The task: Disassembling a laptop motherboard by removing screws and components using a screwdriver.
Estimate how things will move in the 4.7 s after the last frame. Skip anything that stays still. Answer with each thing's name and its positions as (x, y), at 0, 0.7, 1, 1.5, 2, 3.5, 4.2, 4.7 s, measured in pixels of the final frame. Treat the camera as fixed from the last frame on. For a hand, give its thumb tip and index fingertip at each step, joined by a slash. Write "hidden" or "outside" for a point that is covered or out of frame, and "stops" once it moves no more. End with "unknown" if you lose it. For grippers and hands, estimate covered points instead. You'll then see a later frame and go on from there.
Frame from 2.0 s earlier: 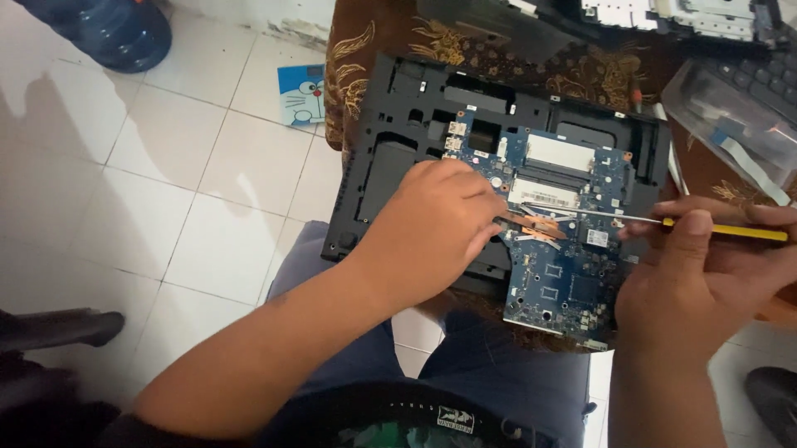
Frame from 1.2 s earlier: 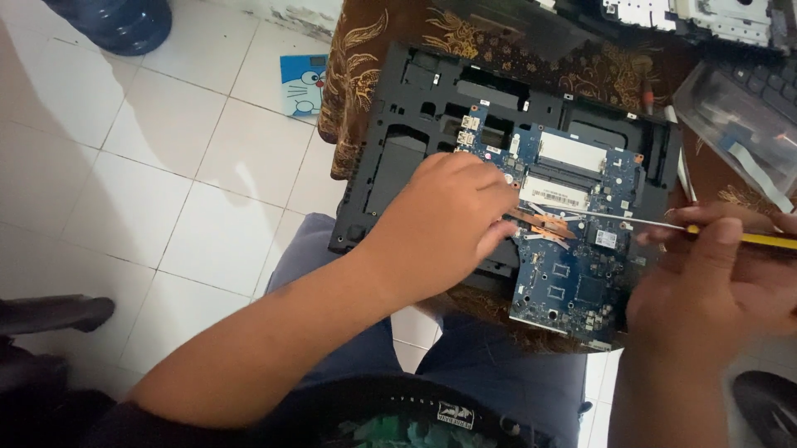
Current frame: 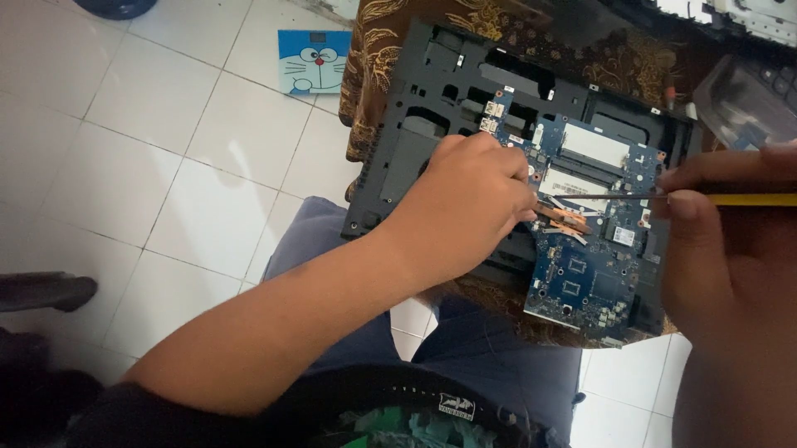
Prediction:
yellow and black screwdriver: (679, 197) (665, 192) (659, 184) (646, 172) (632, 181) (648, 166) (652, 176) (654, 181)
tiny metal screw: (557, 197) (548, 198) (544, 197) (546, 198) (542, 199) (538, 205) (553, 209) (563, 209)
left hand: (522, 204)/(522, 218) (523, 203)/(516, 220) (527, 214)/(516, 214) (488, 193)/(493, 222) (521, 200)/(465, 158) (440, 179)/(449, 201) (474, 172)/(445, 210) (485, 163)/(453, 198)
right hand: (676, 195)/(739, 153) (669, 184)/(724, 144) (640, 181)/(683, 137) (664, 153)/(664, 154) (649, 156)/(657, 183) (691, 125)/(716, 96) (760, 143)/(754, 65) (712, 118)/(707, 114)

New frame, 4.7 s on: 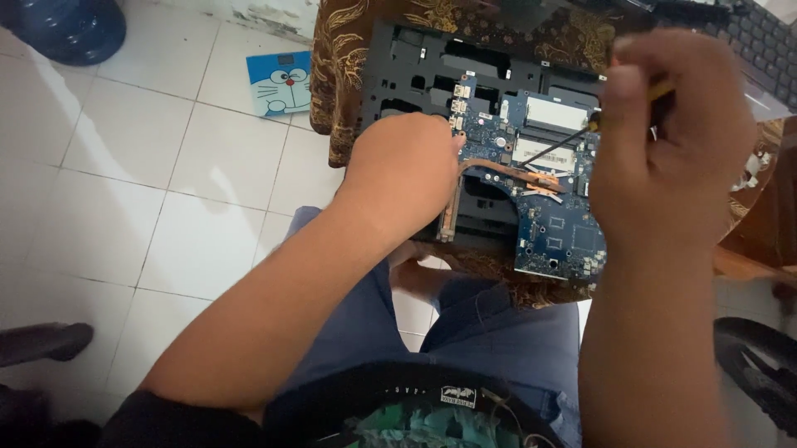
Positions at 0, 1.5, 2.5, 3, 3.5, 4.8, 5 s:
yellow and black screwdriver: (594, 126) (601, 117) (602, 113) hidden hidden (766, 210) (751, 241)
left hand: (455, 144)/(431, 180) (439, 155)/(420, 188) (457, 143)/(429, 174) (457, 142)/(426, 181) (461, 144)/(426, 172) (526, 215)/(496, 250) (631, 325)/(617, 312)
right hand: (627, 63)/(625, 62) (670, 77)/(650, 16) (630, 61)/(628, 36) (748, 103)/(726, 110) (755, 234)/(750, 222) (729, 197)/(719, 203) (597, 305)/(595, 314)

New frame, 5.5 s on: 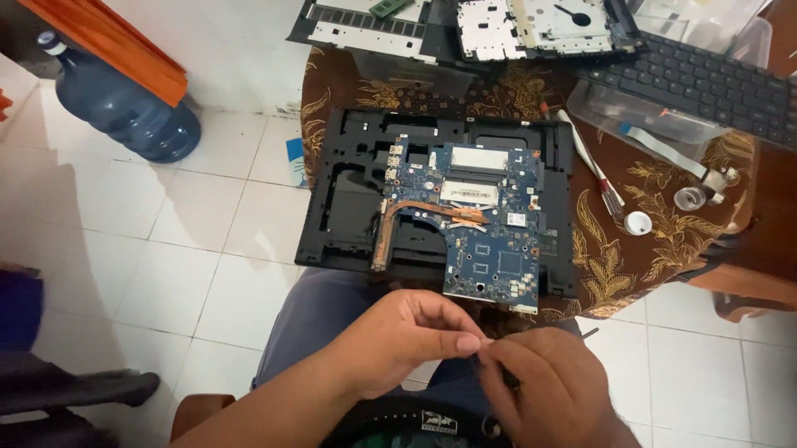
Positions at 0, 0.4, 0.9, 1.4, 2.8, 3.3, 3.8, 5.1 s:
yellow and black screwdriver: (585, 335) (613, 342) (665, 353) (626, 352) (626, 343) (617, 349) (622, 300) (612, 293)
left hand: (476, 341)/(483, 338) (493, 324)/(502, 340) (453, 273)/(466, 281) (462, 281)/(472, 287) (466, 278)/(474, 289) (466, 281)/(474, 293) (477, 294)/(477, 291) (488, 312)/(485, 304)
right hand: (483, 357)/(490, 351) (505, 363)/(506, 345) (707, 377)/(661, 325) (658, 346)/(724, 368) (668, 361)/(720, 373) (659, 351)/(710, 380) (675, 300)/(703, 301) (664, 282)/(675, 278)

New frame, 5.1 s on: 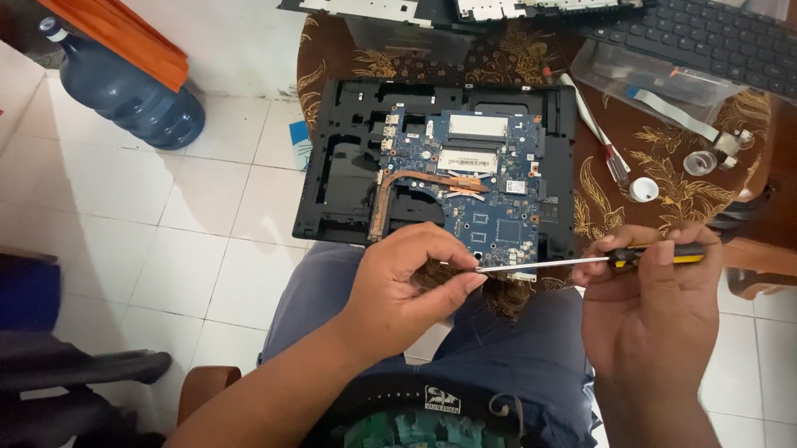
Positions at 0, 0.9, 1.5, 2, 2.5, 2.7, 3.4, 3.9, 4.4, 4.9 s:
yellow and black screwdriver: (608, 259) (658, 199) (584, 145) (559, 141) (555, 140) (551, 137) (504, 121) (500, 126) (487, 122) (494, 131)
tiny metal screw: (478, 270) (526, 200) (483, 169) (469, 169) (470, 171) (468, 171) (457, 172) (454, 171) (446, 174) hidden
left hand: (478, 277)/(475, 270) (473, 218)/(475, 185) (455, 210)/(475, 180) (463, 209)/(475, 178) (464, 210)/(476, 182) (463, 210)/(475, 182) (462, 205)/(474, 183) (462, 207)/(475, 183) (459, 204)/(476, 182) (448, 200)/(462, 204)
right hand: (661, 244)/(673, 242) (707, 179)/(689, 193) (605, 120)/(629, 118) (582, 118)/(607, 114) (575, 115)/(600, 112) (570, 115)/(591, 107) (501, 99)/(532, 59) (503, 119)/(518, 59) (504, 89)/(487, 42) (514, 86)/(497, 54)

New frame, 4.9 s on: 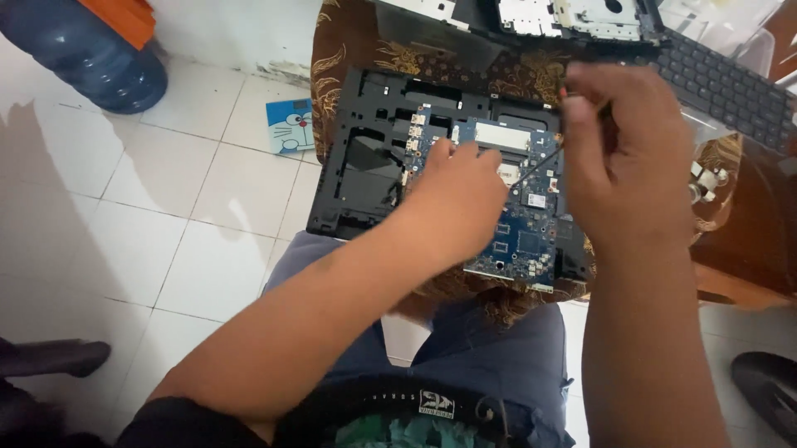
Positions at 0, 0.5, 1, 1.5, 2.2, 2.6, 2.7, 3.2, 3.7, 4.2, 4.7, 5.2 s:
yellow and black screwdriver: (559, 148) (563, 145) (562, 148) (563, 147) (562, 147) (568, 144) (565, 141) (563, 153) (702, 165) outside (742, 229) (675, 232)
left hand: (476, 207)/(485, 211) (491, 199)/(496, 204) (493, 205)/(501, 208) (492, 202)/(500, 208) (491, 201)/(501, 208) (490, 201)/(501, 213) (490, 199)/(500, 213) (492, 200)/(498, 214) (493, 195)/(494, 205) (495, 210)/(508, 202) (462, 235)/(480, 186) (420, 263)/(432, 222)
right hand: (590, 108)/(577, 73) (586, 108)/(588, 71) (595, 102)/(594, 74) (599, 97)/(592, 58) (585, 97)/(582, 76) (600, 102)/(587, 60) (589, 103)/(589, 48) (589, 116)/(576, 79) (759, 129)/(778, 124) outside (667, 229)/(657, 213) (662, 226)/(649, 227)

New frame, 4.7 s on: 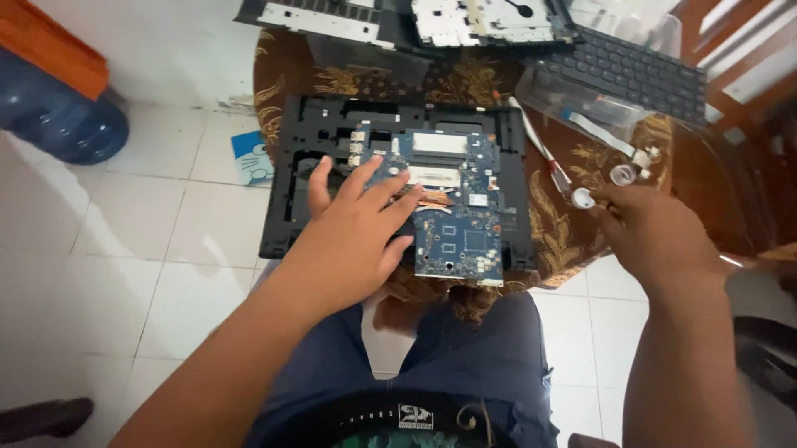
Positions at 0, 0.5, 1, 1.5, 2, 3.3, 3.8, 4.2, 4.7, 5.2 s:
yellow and black screwdriver: (670, 200) (612, 211) (596, 201) (626, 187) (524, 368) (593, 323) (581, 323) (576, 297) (575, 275) (572, 271)
tiny metal screw: hidden hidden hidden hidden hidden (438, 278) (440, 281) (442, 276) (454, 281) (453, 283)
left hand: (407, 240)/(418, 192) (368, 272)/(376, 232) (368, 284)/(376, 245) (381, 286)/(396, 244) (465, 338)/(482, 331) (423, 277)/(430, 277) (425, 277)/(430, 277) (425, 274)/(436, 275) (448, 290)/(448, 283) (457, 292)/(455, 277)
right hand: (602, 209)/(593, 196) (598, 207)/(589, 209) (580, 200)/(582, 218) (588, 183)/(591, 188) (487, 347)/(484, 331) (623, 343)/(673, 320) (619, 327)/(663, 327) (619, 307)/(654, 295) (624, 269)/(636, 261) (623, 263)/(632, 256)

